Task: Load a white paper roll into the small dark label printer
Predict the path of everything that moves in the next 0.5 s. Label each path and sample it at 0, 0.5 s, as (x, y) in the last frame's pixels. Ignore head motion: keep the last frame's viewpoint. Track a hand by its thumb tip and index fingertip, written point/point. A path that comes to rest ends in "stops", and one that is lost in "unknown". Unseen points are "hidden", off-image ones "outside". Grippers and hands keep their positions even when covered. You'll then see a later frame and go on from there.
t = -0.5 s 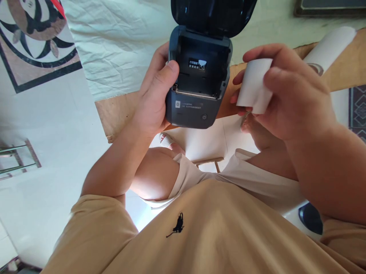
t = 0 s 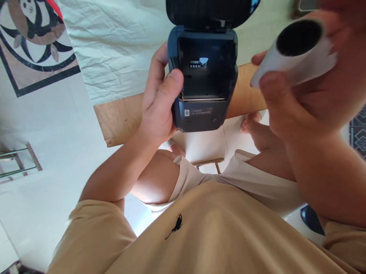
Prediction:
small dark label printer: (203, 75) (205, 84)
left hand: (181, 63)/(191, 51) (196, 56)/(206, 47)

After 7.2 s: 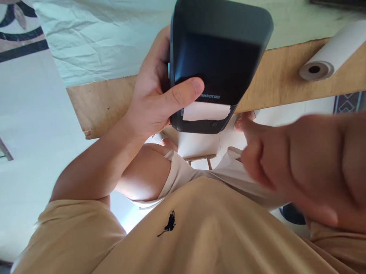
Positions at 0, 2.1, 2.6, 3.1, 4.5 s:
white paper roll with wide black core: hidden (231, 79) (228, 93) hidden (263, 47)

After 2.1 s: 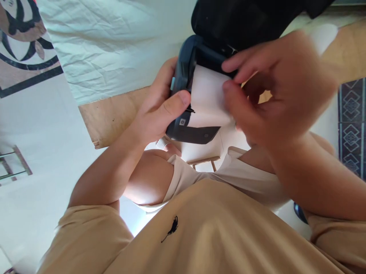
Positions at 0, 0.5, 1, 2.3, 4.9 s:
white paper roll with wide black core: (210, 88) (212, 98) hidden (239, 57) (239, 57)
white paper roll with narrow core: (323, 38) hidden hidden (310, 48) (308, 28)
right hand: (236, 81)/(232, 86) (213, 108)/(213, 93) unknown

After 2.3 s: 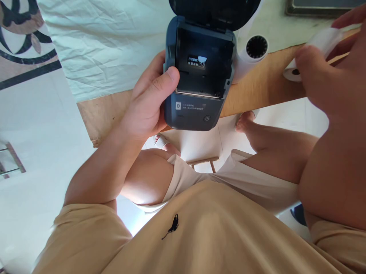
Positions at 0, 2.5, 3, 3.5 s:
white paper roll with narrow core: (315, 52) (315, 31) (303, 44) (293, 54)
right hand: (300, 64)/(322, 27) (304, 58)/(319, 10) unknown

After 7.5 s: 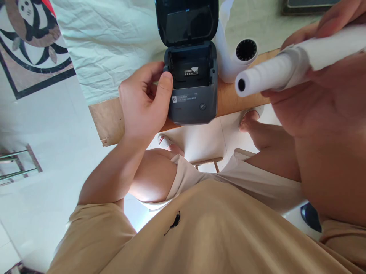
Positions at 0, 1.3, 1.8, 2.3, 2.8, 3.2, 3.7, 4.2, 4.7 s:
small dark label printer: (190, 72) (192, 62) stops
white paper roll with narrow core: hidden (212, 128) (207, 127) (207, 126) (209, 126) (207, 135) (213, 142) (232, 123) (229, 132)
left hand: (170, 75)/(168, 73) (238, 128)/(225, 88) (225, 155)/(226, 99) (226, 150)/(227, 100) (226, 146)/(221, 101) (224, 133)/(216, 105) (225, 141)/(226, 121) (232, 157)/(226, 106) (230, 151)/(226, 119)

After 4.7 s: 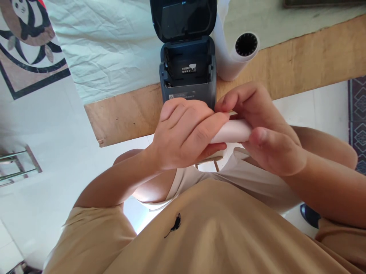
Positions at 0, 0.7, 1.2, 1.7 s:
left hand: (229, 152)/(225, 118) (227, 154)/(221, 118) (227, 144)/(215, 115) (215, 141)/(220, 123)
right hand: (245, 136)/(224, 117) (229, 160)/(210, 125) (233, 134)/(216, 120) (220, 146)/(218, 120)

